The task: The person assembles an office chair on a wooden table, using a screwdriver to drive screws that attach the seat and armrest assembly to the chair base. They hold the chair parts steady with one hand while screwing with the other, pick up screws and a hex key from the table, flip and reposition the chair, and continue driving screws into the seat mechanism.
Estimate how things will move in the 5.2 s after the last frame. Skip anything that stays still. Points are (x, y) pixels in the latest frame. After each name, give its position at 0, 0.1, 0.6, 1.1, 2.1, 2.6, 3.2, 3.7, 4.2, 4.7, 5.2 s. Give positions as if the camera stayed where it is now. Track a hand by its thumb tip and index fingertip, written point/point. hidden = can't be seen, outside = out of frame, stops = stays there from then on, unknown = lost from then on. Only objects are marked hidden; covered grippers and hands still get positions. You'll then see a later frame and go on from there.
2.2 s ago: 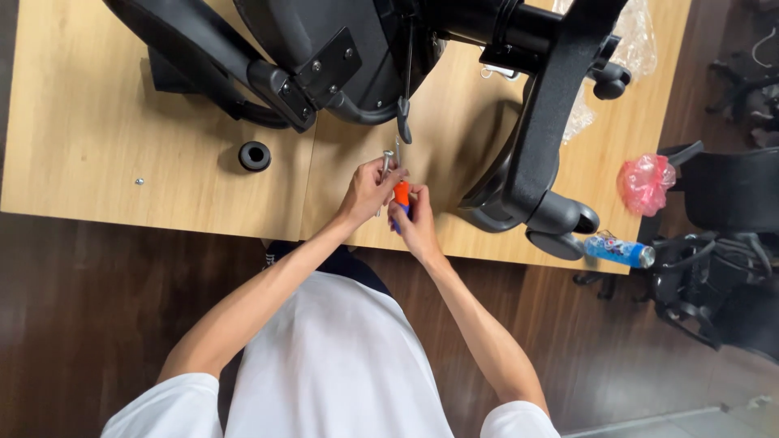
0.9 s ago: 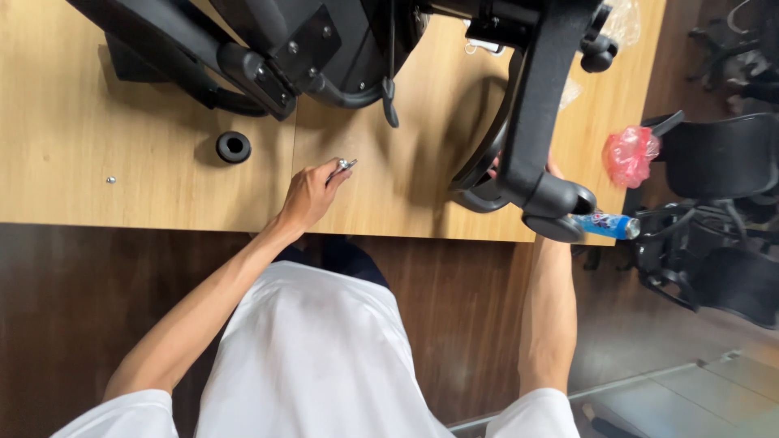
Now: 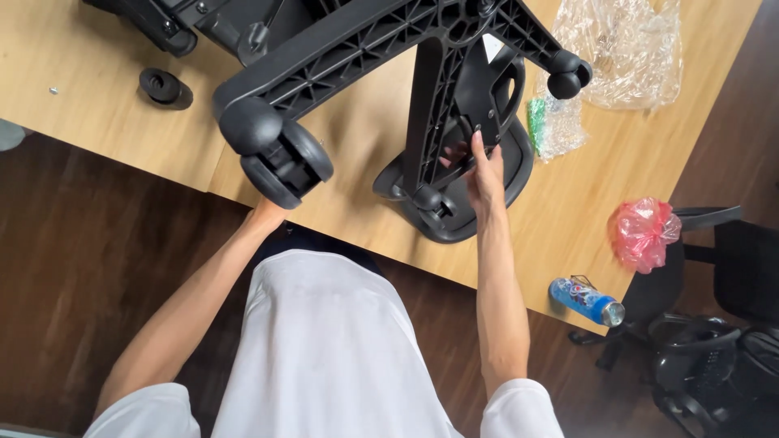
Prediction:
black office chair: (353, 18) (347, 19) (352, 14) (371, 13) (373, 12) (371, 7) outside outside outside outside outside
left hand: (305, 184)/(305, 176) (306, 181)/(305, 176) (319, 172)/(320, 165) (327, 161)/(331, 150) (320, 171)/(329, 165) (304, 75)/(288, 67) (297, 83)/(280, 68) (310, 73)/(297, 58) (340, 56)/(327, 46) (377, 34)/(372, 32) outside
right hand: (478, 135)/(479, 136) (476, 133)/(471, 136) (482, 132)/(478, 140) (487, 132)/(479, 136) (493, 138)/(483, 138) (495, 140)/(485, 142) (501, 161)/(494, 162) (523, 173)/(508, 183) (586, 186)/(567, 171) (693, 165)/(670, 156) (662, 89)/(628, 89)

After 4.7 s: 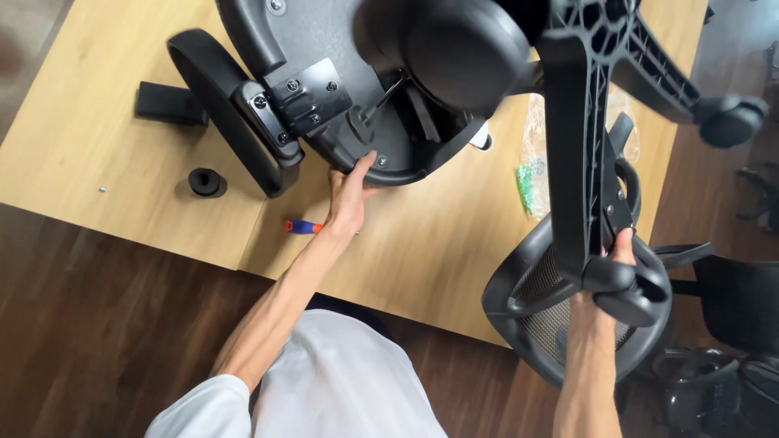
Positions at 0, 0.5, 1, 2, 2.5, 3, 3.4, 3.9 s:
black office chair: (426, 85) (421, 53) (417, 31) (411, 63) (391, 84) (422, 93) stops
orange and blue screwdriver: (314, 227) (314, 227) (314, 227) (314, 227) (314, 227) (314, 227) (317, 173) (293, 93)
black plastic cylindrical sleeve: (207, 183) (207, 183) (207, 183) (207, 183) (207, 183) (236, 166) (246, 178) hidden
left hand: (372, 156)/(363, 149) (365, 114)/(394, 123) (352, 80)/(389, 90) (364, 94)/(416, 132) (319, 175)/(315, 182) (289, 184)/(285, 163) (250, 192)/(254, 166) (281, 130)/(284, 116)
right hand: (637, 232)/(618, 225) (600, 181)/(576, 182) (552, 165)/(532, 167) (610, 65)/(584, 81) (594, 82)/(588, 73) (344, 235)/(345, 215) (339, 234)/(339, 211) (296, 187)/(307, 172)

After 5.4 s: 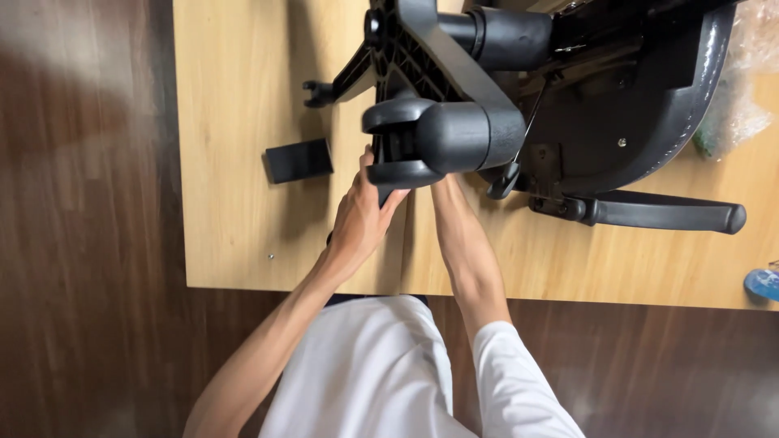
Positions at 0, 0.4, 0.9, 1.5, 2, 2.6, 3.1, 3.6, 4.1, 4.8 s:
black office chair: (584, 49) (611, 41) (613, 69) (674, 133) stops
orange and blue screwdriver: hidden hidden (480, 224) outside outside outside outside outside outside outside
long silver bolt: hidden hidden (447, 190) (541, 246) (600, 225) (619, 231) (628, 219) (635, 228) (714, 276) (661, 281)
left hand: (407, 186)/(373, 144) (409, 186)/(388, 144) (413, 194)/(397, 144) (539, 238)/(532, 204) (606, 228)/(614, 209) (619, 233)/(633, 219) (630, 222)/(641, 209) (636, 230)/(646, 217) (699, 277)/(740, 273) (655, 285)/(668, 274)
right hand: (411, 150)/(417, 139) (408, 141)/(416, 133) (459, 211)/(470, 204) (541, 284)/(547, 284) (596, 295)/(611, 279) (677, 271)/(692, 255) (668, 269)/(683, 255) (659, 268)/(670, 265) (710, 282)/(726, 267) (667, 292)/(681, 281)

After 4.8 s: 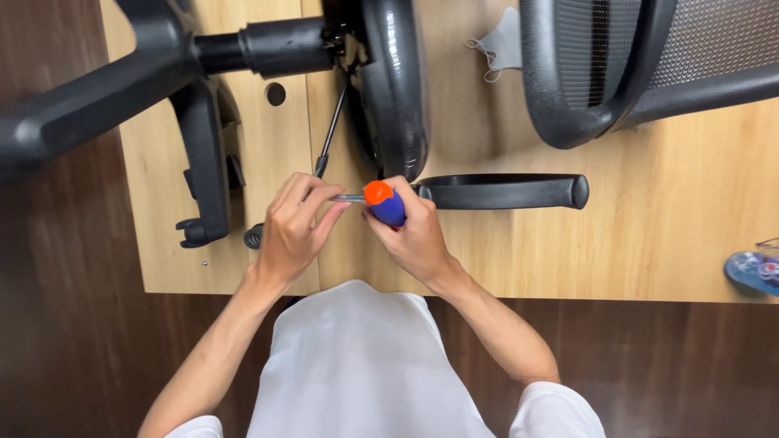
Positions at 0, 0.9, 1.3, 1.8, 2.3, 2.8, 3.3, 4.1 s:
orange and blue screwdriver: (386, 207) (365, 244) (389, 235) (390, 234) (384, 235) (403, 230) (416, 228) (342, 190)
long silver bolt: (341, 198) (347, 232) (378, 231) (378, 232) (370, 233) (412, 221) (427, 202) hidden
left hand: (345, 204)/(337, 188) (340, 240)/(339, 229) (373, 236)/(374, 233) (372, 238)/(374, 234) (364, 238)/(367, 233) (402, 221)/(408, 215) (414, 207)/(422, 197) (331, 211)/(328, 172)
right hand: (362, 210)/(374, 197) (353, 247)/(359, 236) (384, 240)/(390, 230) (380, 240)/(390, 231) (368, 241)/(383, 227) (392, 231)/(395, 199) (410, 239)/(410, 213) (351, 202)/(342, 178)

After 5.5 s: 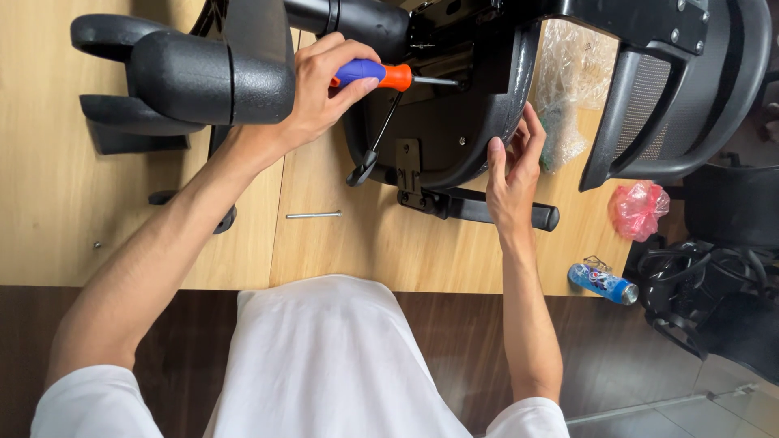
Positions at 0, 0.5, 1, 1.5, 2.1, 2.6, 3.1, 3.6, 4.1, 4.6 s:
orange and blue screwdriver: (387, 75) (389, 72) (389, 72) (391, 72) (396, 68) (404, 69) (388, 65) (383, 65) (376, 58) (398, 51)
left hand: (375, 85)/(372, 65) (378, 73)/(375, 59) (378, 69)/(375, 62) (378, 69)/(375, 64) (388, 77)/(377, 54) (377, 65)/(382, 57) (371, 71)/(359, 70) (362, 54)/(354, 56) (372, 80)/(364, 63) (375, 41)/(373, 35)

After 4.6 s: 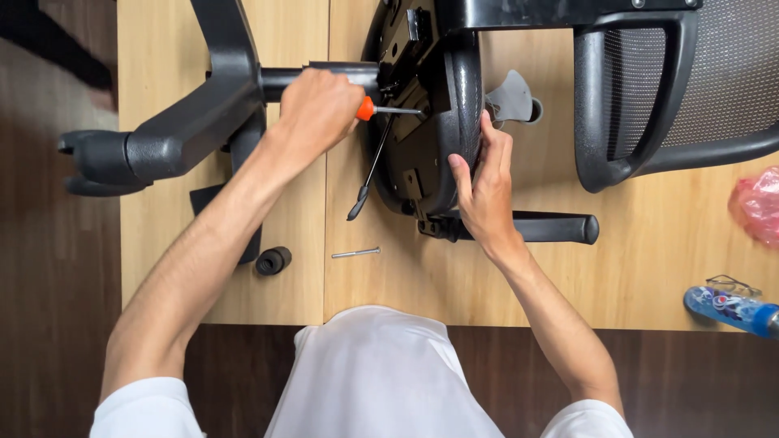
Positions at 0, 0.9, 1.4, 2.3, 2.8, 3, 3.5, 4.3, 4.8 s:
black office chair: (420, 85) (420, 85) (439, 87) (492, 82) (476, 72) (473, 71) (450, 63) (483, 102) (488, 104)
orange and blue screwdriver: (364, 108) (373, 85) (480, 72) (500, 106) (484, 126) (489, 129) (500, 143) (503, 165) (496, 175)
left hand: (342, 108)/(339, 105) (361, 89)/(366, 66) (309, 183)/(302, 140) (357, 240)/(370, 205) (338, 265)/(355, 241) (340, 285)/(364, 265) (331, 315)/(347, 268) (390, 257)/(388, 243) (386, 283)/(375, 266)
right hand: (455, 154)/(486, 113) (378, 82)/(343, 70) (498, 66)/(453, 45) (522, 88)/(496, 89) (492, 118)/(473, 109) (502, 112)/(486, 115) (512, 136)/(494, 127) (517, 155)/(496, 151) (497, 148)/(487, 163)

